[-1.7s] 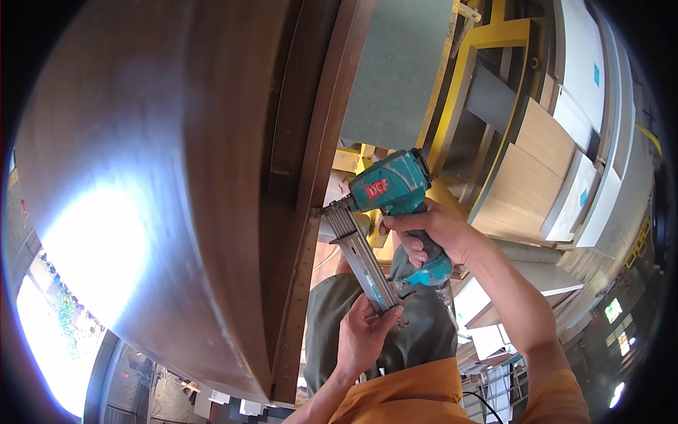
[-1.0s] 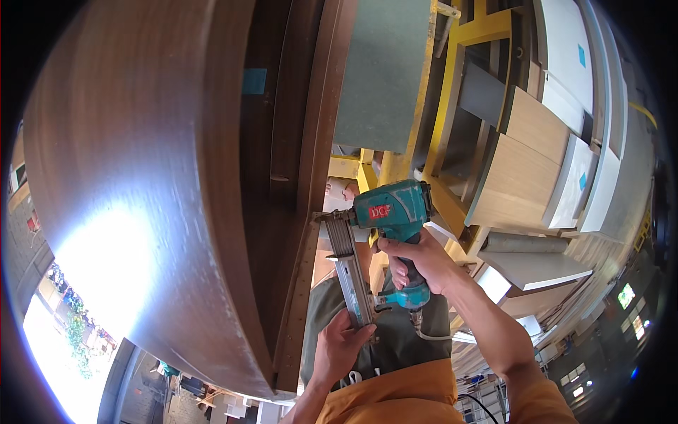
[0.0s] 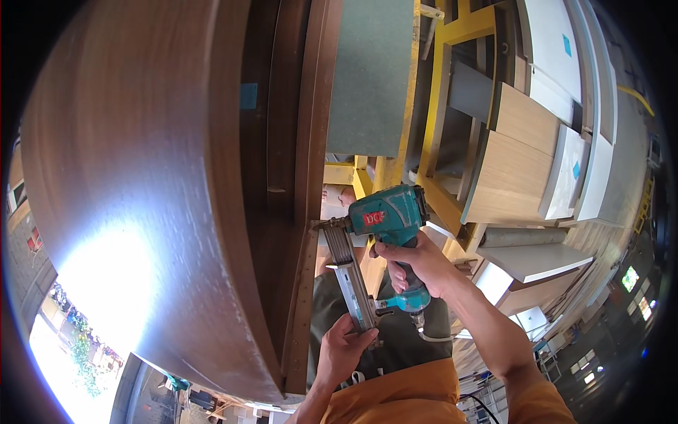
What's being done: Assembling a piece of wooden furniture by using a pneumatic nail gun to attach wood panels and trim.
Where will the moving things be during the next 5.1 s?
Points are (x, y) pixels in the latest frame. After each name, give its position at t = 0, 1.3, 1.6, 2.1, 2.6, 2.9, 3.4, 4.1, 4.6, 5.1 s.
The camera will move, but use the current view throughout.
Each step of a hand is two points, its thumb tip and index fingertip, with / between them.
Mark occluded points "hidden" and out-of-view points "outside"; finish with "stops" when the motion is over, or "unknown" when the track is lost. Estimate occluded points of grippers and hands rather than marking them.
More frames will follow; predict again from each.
left hand: (373, 329)/(367, 319) (368, 328)/(363, 318) (372, 328)/(366, 315) (378, 330)/(372, 314) (393, 336)/(387, 316) (396, 335)/(388, 314) stops

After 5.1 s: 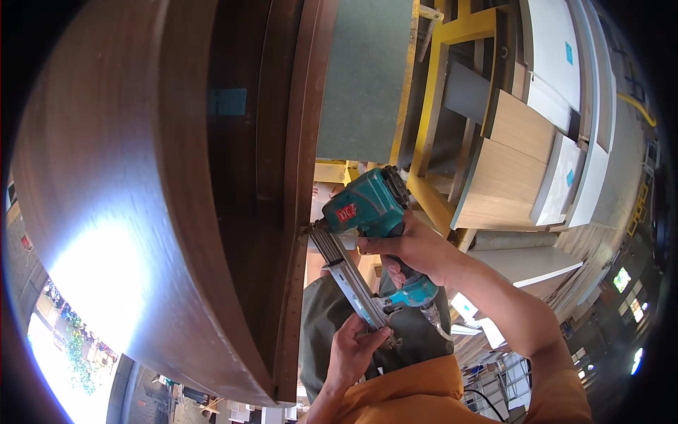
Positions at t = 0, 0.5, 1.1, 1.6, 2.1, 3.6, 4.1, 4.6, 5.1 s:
teal pneumatic nail gun: (374, 225) (371, 226) (371, 226) (371, 228) (367, 228) (415, 220) (412, 224) (380, 227) (367, 229)
left hand: (384, 330)/(378, 309) (383, 329)/(377, 309) (384, 330)/(378, 309) (387, 330)/(380, 309) (391, 326)/(386, 308) (338, 283)/(302, 251) (338, 262)/(298, 237) (378, 287)/(368, 278) (371, 306)/(369, 297)
right hand: (359, 244)/(368, 253) (357, 242)/(362, 254) (358, 240)/(371, 257) (357, 241)/(368, 259) (355, 241)/(375, 262) (411, 238)/(411, 242) (406, 240)/(409, 245) (376, 237)/(388, 249) (360, 242)/(378, 254)

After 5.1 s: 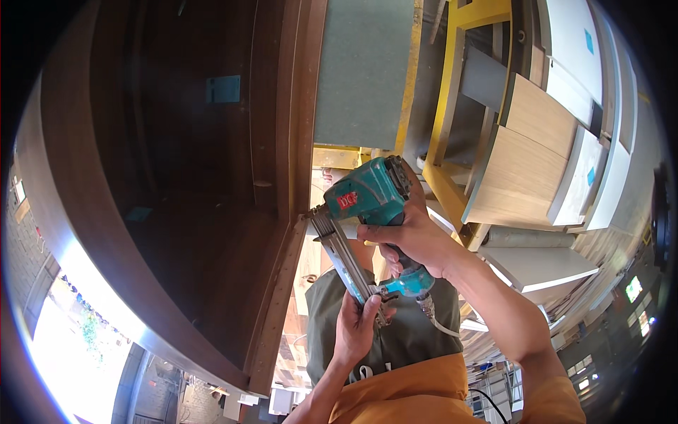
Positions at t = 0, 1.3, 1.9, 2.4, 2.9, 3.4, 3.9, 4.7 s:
right hand: (359, 229)/(378, 243) (356, 231)/(371, 248) (357, 228)/(370, 246) (356, 227)/(369, 244) (357, 227)/(370, 244) (358, 229)/(369, 245) (357, 231)/(370, 251) (357, 231)/(365, 250)

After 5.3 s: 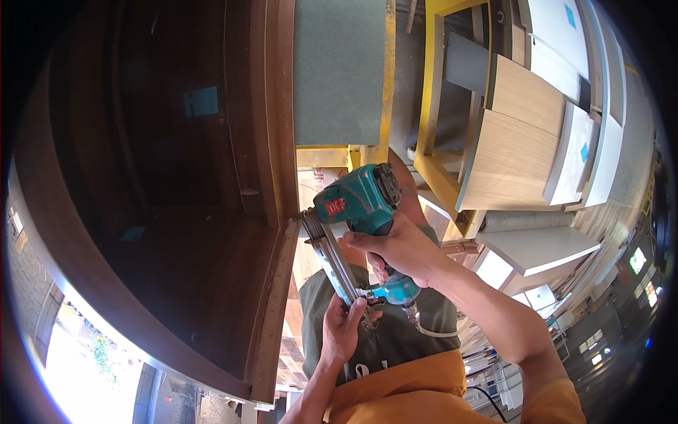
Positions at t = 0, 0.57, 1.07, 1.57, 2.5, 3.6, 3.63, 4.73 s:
teal pneumatic nail gun: (359, 220) (356, 221) (359, 211) (365, 191) (359, 167) (339, 189) (338, 189) (325, 176)
left hand: (360, 298)/(364, 296) (358, 298)/(362, 295) (371, 293)/(374, 289) (407, 267)/(403, 265) (341, 268)/(282, 240) (409, 246)/(401, 239) (412, 247)/(404, 240) (428, 243)/(420, 249)
right hand: (346, 235)/(363, 257) (342, 239)/(354, 248) (341, 239)/(347, 236) (358, 218)/(393, 174) (367, 180)/(394, 150) (342, 196)/(367, 165) (343, 195)/(367, 164) (345, 185)/(361, 159)

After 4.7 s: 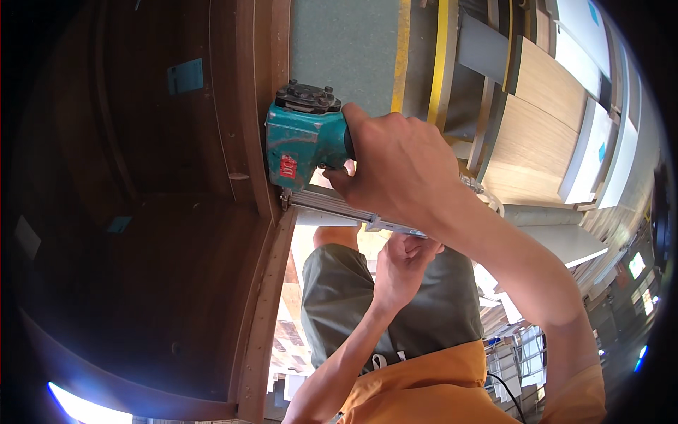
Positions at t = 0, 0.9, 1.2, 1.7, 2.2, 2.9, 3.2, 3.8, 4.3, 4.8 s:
teal pneumatic nail gun: (326, 159) (321, 158) (320, 157) (316, 158) (316, 164) (316, 164) (316, 163) (313, 163) (305, 166) (406, 138)
left hand: (436, 236)/(426, 240) (384, 209)/(394, 208) (381, 209)/(390, 208) (380, 210)/(388, 207) (378, 212)/(387, 208) (377, 213)/(389, 208) (378, 211)/(390, 209) (377, 211)/(383, 205) (371, 213)/(377, 213) (338, 246)/(274, 214)
right hand: (347, 170)/(366, 141) (342, 169)/(362, 140) (342, 167)/(361, 139) (340, 169)/(358, 139) (341, 175)/(360, 143) (344, 177)/(360, 144) (342, 174)/(360, 142) (347, 174)/(361, 145) (341, 172)/(353, 146) (408, 150)/(426, 139)

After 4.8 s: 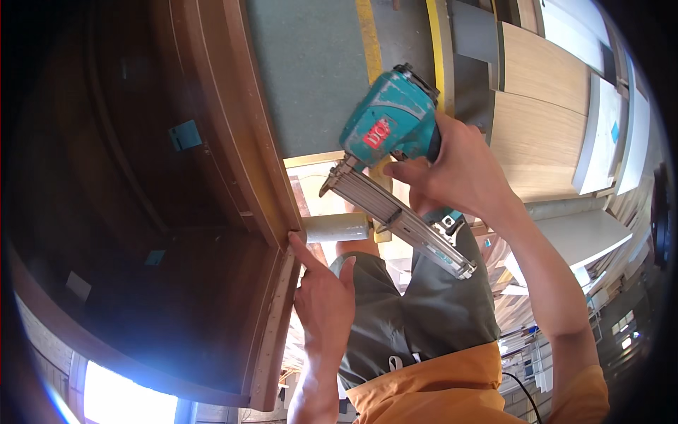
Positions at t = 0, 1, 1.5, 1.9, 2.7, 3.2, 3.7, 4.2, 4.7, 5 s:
teal pneumatic nail gun: (397, 155) (323, 197) (323, 190) (320, 189) (312, 191) (306, 195) stops
left hand: (350, 259)/(289, 236) (374, 232)/(367, 217) (374, 228)/(373, 222) (375, 230)/(369, 215) (371, 230)/(369, 221) (369, 235)/(367, 219) (365, 235)/(363, 221) (366, 234)/(364, 220) (364, 235)/(363, 222) (366, 235)/(368, 223)
right hand: (399, 168)/(418, 152) (341, 212)/(355, 175) (342, 204)/(356, 169) (341, 200)/(354, 168) (338, 200)/(350, 168) (336, 202)/(345, 174) (336, 200)/(344, 177) (337, 198)/(343, 178) (335, 200)/(342, 178) (333, 203)/(340, 177)

